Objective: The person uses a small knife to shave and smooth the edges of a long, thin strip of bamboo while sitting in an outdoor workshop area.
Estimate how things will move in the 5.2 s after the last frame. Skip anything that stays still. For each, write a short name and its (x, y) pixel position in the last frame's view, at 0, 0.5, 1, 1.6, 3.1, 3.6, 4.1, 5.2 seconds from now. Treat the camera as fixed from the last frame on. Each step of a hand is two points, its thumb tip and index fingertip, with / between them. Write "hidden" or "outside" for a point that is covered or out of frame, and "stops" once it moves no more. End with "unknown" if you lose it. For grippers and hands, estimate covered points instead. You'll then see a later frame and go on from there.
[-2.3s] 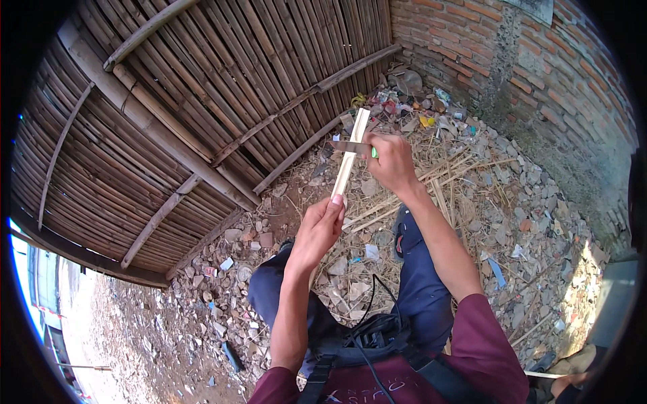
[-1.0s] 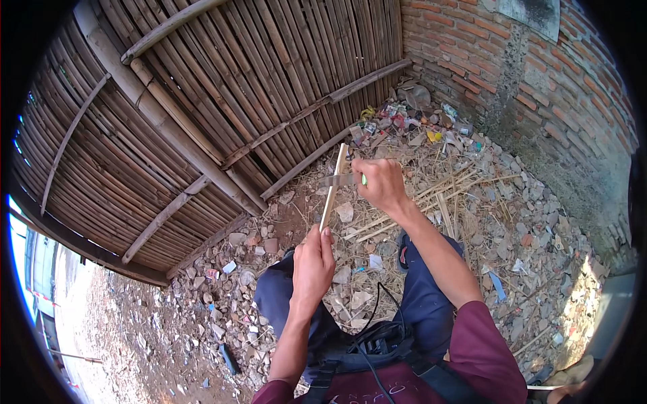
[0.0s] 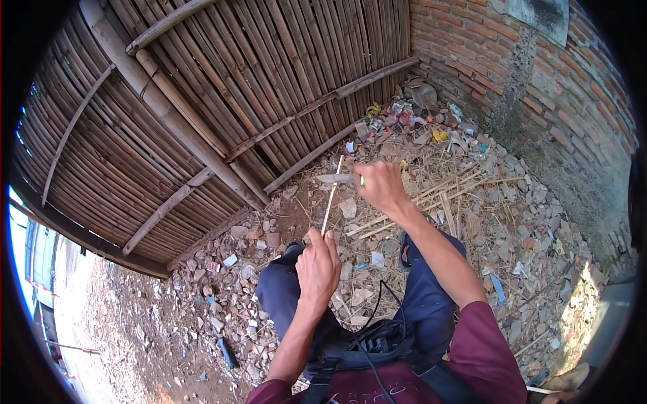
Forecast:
long thin bamboo strip: (329, 209) (331, 213) (339, 215) (332, 218) (222, 197) (229, 137) (238, 158) (347, 109)
small green-handled knife: (348, 179) (349, 180) (356, 185) (359, 163) (372, 188) (359, 182) (374, 171) (356, 188)
left hand: (328, 234)/(320, 242) (330, 232)/(333, 234) (341, 237)/(345, 237) (335, 241)/(343, 242) (311, 202)/(304, 198) (324, 193)/(314, 184) (323, 198)/(325, 196) (343, 211)/(354, 213)
right hand: (365, 176)/(359, 175) (363, 180)/(356, 174) (358, 174)/(362, 178) (365, 158)/(368, 167) (366, 202)/(368, 211) (356, 198)/(353, 205) (369, 184)/(356, 186) (363, 179)/(358, 176)

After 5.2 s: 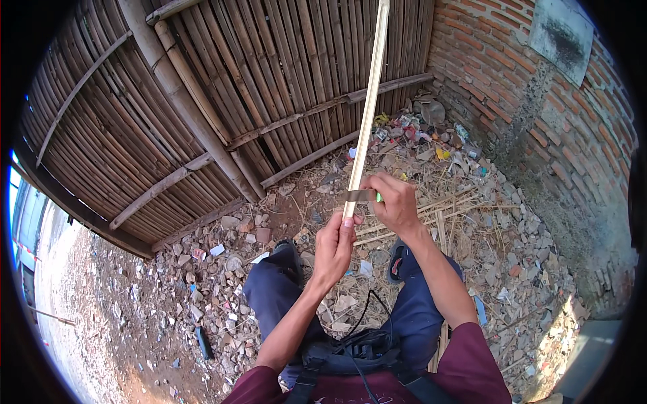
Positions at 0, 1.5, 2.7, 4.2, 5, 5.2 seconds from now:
long thin bamboo strip: (368, 116) (396, 120) (421, 141) (394, 133) (388, 114) (389, 114)
small green-handled knife: (365, 196) (371, 196) (419, 160) (395, 165) (354, 203) (352, 208)
left hand: (349, 218)/(359, 220) (354, 232)/(354, 240) (343, 270)/(341, 278) (328, 257)/(310, 234) (335, 235)/(344, 251) (339, 235)/(341, 250)
right hand: (373, 188)/(368, 185) (378, 183)/(380, 186) (415, 158)/(408, 160) (368, 181)/(355, 173) (361, 200)/(362, 196) (359, 204)/(361, 201)

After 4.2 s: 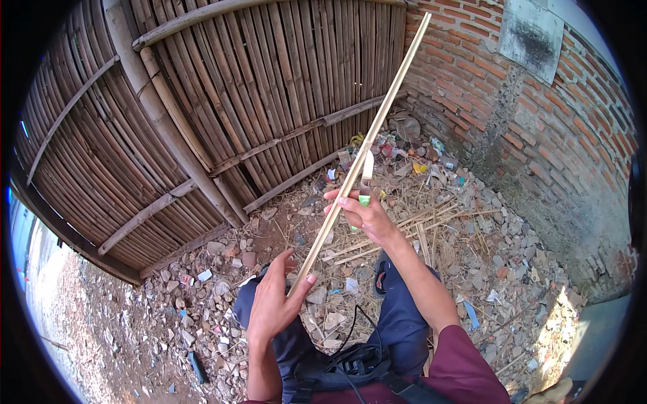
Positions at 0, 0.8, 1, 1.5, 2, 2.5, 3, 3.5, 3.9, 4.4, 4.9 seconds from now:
long thin bamboo strip: (362, 155) (356, 137) (357, 137) (358, 136) (373, 166) (359, 147) (366, 159) (361, 164) (356, 164) (363, 181) (358, 180)
small green-handled knife: (366, 185) (330, 223) (329, 228) (332, 221) (394, 166) (340, 217) (356, 201) (359, 190) (353, 198) (374, 171) (371, 189)
left hand: (308, 274)/(291, 254) (314, 253)/(323, 268) (317, 253)/(321, 268) (319, 258)/(323, 272) (320, 294)/(322, 307) (313, 277)/(319, 293) (317, 289)/(320, 305) (314, 293)/(316, 308) (308, 293)/(310, 308) (313, 305)/(314, 321) (304, 306)/(306, 321)
right hand: (341, 201)/(329, 195) (337, 219)/(338, 216) (335, 224)/(337, 221) (339, 212)/(341, 213) (391, 169)/(388, 171) (345, 207)/(346, 211) (363, 195)/(361, 198) (365, 183)/(364, 188) (349, 200)/(348, 209) (377, 174)/(375, 181) (371, 187)/(368, 190)

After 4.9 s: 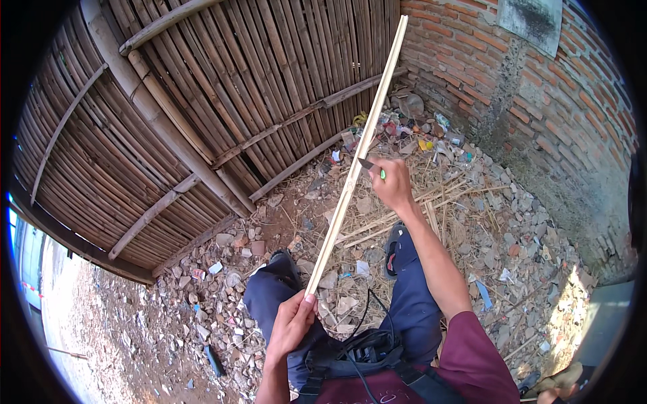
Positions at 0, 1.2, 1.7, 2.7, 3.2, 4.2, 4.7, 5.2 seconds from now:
long thin bamboo strip: (359, 160) (342, 192) (348, 206) (352, 143) (346, 138) (342, 168) (346, 160) (350, 160)
small green-handled knife: (374, 169) (390, 157) (384, 160) (334, 213) (333, 211) (362, 169) (334, 210) (344, 194)
left hand: (311, 295)/(314, 310) (295, 316)/(297, 331) (312, 296)/(301, 280) (315, 260)/(316, 264) (315, 262)/(313, 265) (307, 285)/(312, 291) (313, 276)/(317, 272) (314, 280)/(316, 280)
right hand: (374, 166)/(371, 170) (377, 157)/(366, 157) (361, 160)/(356, 163) (339, 204)/(340, 204) (338, 200)/(341, 201) (366, 172)/(363, 175) (340, 198)/(345, 204) (347, 182)/(352, 189)

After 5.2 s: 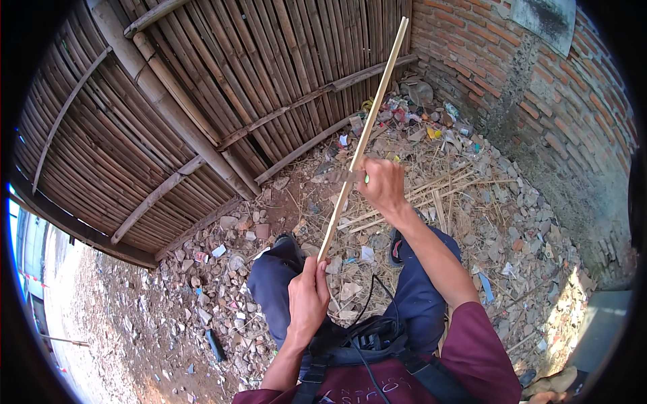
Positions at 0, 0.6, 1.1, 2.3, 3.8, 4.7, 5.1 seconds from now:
long thin bamboo strip: (363, 142) (359, 146) (365, 156) (363, 156) (361, 167) (363, 174) (364, 177)
small green-handled knife: (355, 177) (357, 170) (381, 138) (363, 164) (370, 156) (369, 163) (379, 154)
left hand: (322, 264)/(324, 264) (317, 269)/(319, 268) (319, 279)/(319, 280) (318, 280)/(319, 280) (314, 288)/(314, 289) (313, 291)/(315, 292) (314, 296)/(314, 298)
right hand: (358, 165)/(363, 172) (362, 159)/(363, 166) (383, 137)/(381, 141) (371, 159)/(370, 164) (372, 149)/(370, 154) (378, 160)/(375, 162) (382, 152)/(379, 155)

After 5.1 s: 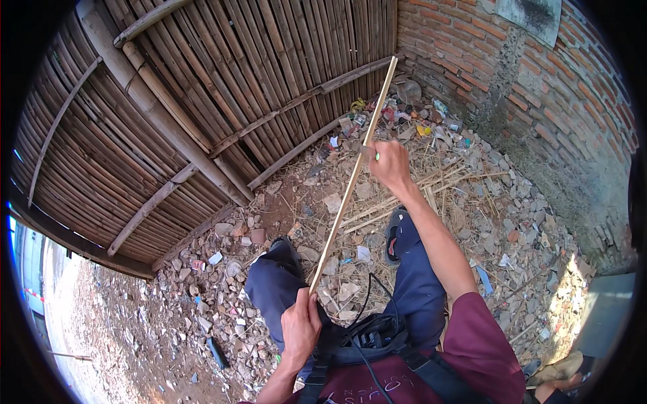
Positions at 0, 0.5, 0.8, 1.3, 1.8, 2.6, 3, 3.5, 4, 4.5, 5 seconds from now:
long thin bamboo strip: (355, 176) (354, 181) (349, 182) (360, 187) (361, 200) (361, 228) (324, 187) (348, 154) (355, 152) stops
small green-handled knife: (369, 153) (381, 134) (376, 139) (386, 136) (400, 130) (443, 123) (403, 140) (335, 220) (337, 230) (337, 236) (336, 240)
left hand: (312, 297)/(312, 298) (312, 301)/(311, 303) (307, 301)/(306, 304) (314, 304)/(313, 307) (312, 311)/(309, 316) (303, 324)/(301, 327) (296, 290)/(302, 301) (313, 271)/(319, 286) (317, 271)/(317, 288) stops
right hand: (372, 150)/(368, 154) (383, 133)/(378, 133) (380, 139)/(375, 136) (389, 137)/(385, 135) (406, 134)/(402, 132) (444, 131)/(449, 131) (405, 147)/(405, 149) (342, 211)/(346, 212) (341, 221)/(345, 220) (341, 225)/(343, 223) (339, 228)/(341, 224)

